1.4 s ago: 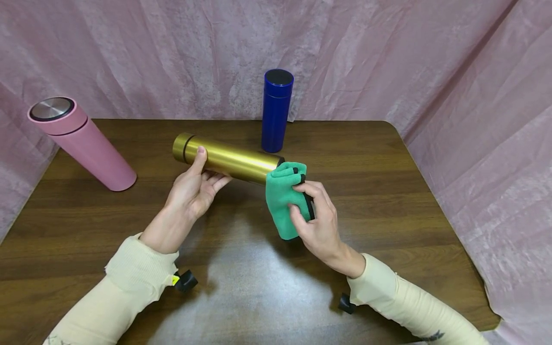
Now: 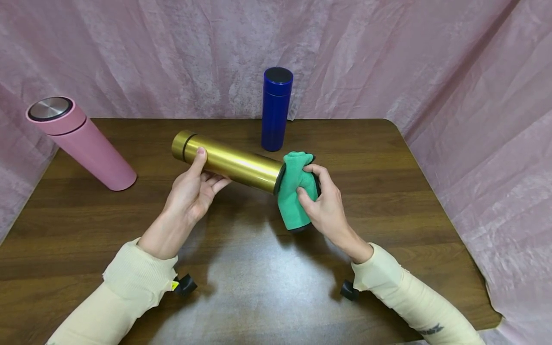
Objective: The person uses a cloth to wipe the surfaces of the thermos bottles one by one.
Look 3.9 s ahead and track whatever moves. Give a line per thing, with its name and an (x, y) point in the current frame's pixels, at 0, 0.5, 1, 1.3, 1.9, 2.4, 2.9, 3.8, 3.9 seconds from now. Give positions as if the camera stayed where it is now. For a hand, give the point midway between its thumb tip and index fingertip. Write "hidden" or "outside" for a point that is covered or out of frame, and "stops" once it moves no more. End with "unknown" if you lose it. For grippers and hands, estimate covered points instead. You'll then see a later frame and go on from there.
gold thermos bottle: (229, 162) (224, 160) (224, 158) (225, 158) (225, 160) (227, 164) (229, 166) (212, 137) (210, 133)
green cloth with black trim: (296, 190) (288, 207) (285, 214) (285, 212) (284, 192) (291, 185) (299, 184) (307, 197) (308, 198)
left hand: (206, 149) (200, 147) (199, 147) (198, 148) (201, 149) (205, 151) (206, 150) (196, 124) (196, 121)
right hand: (298, 179) (290, 194) (288, 201) (287, 202) (290, 189) (297, 179) (303, 176) (310, 187) (311, 187)

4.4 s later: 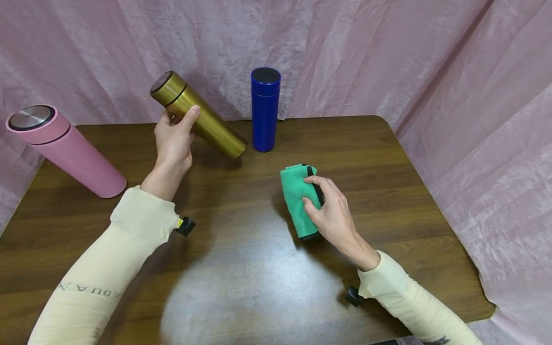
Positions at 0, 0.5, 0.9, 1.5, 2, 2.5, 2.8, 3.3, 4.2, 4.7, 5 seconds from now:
gold thermos bottle: (200, 117) (208, 113) (216, 112) (222, 112) stops
left hand: (192, 104) (205, 101) (215, 101) (224, 104) (226, 104) (209, 120) (198, 136) (155, 169) (53, 179) (63, 159) (68, 155)

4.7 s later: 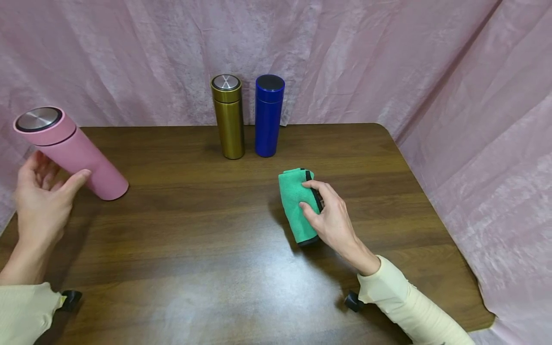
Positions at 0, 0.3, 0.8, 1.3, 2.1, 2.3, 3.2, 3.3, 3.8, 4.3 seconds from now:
pink thermos bottle: (73, 155) (73, 155) (74, 154) (74, 155) (108, 158) (122, 160) (195, 171) (201, 172) (233, 179) (248, 182)
green cloth with black trim: (298, 205) (297, 205) (298, 205) (299, 206) (300, 206) (300, 205) (302, 204) (302, 204) (303, 204) (308, 200)
left hand: (68, 160) (73, 157) (75, 153) (79, 152) (111, 157) (125, 160) (192, 170) (199, 171) (230, 178) (244, 181)
right hand: (299, 194) (299, 194) (300, 194) (301, 194) (301, 194) (302, 194) (304, 192) (304, 192) (305, 192) (311, 188)

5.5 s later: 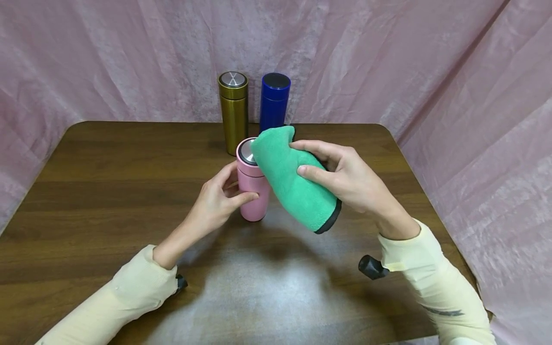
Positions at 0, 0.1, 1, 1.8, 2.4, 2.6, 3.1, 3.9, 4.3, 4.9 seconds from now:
green cloth with black trim: (295, 180) (297, 182) (279, 161) (303, 165) (302, 171) (295, 169) (282, 157) (302, 157) (310, 170) (305, 174)
right hand: (292, 158) (292, 161) (273, 139) (296, 144) (292, 149) (287, 148) (274, 136) (296, 137) (302, 150) (296, 153)

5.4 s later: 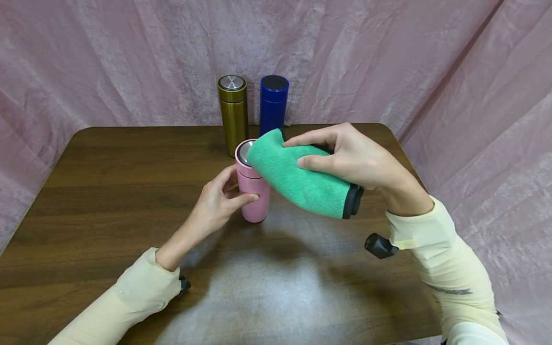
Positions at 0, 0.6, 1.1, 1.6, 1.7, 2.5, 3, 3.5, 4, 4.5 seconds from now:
green cloth with black trim: (300, 176) (285, 174) (274, 162) (270, 149) (271, 144) (285, 127) (281, 146) (283, 165) (285, 184) (285, 196)
right hand: (290, 155) (276, 151) (264, 141) (262, 131) (262, 127) (281, 107) (276, 128) (276, 149) (274, 165) (273, 177)

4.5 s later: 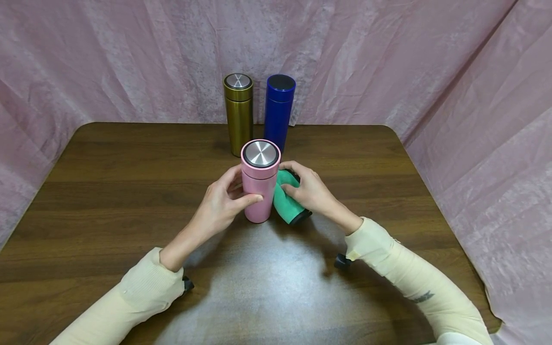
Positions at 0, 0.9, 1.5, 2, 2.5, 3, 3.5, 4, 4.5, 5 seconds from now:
green cloth with black trim: (290, 197) (293, 194) (290, 154) (288, 156) (290, 176) (287, 201) (285, 208) (293, 188) (307, 162) (287, 179)
right hand: (277, 177) (277, 170) (289, 139) (286, 143) (281, 159) (275, 180) (274, 188) (290, 173) (315, 160) (292, 178)

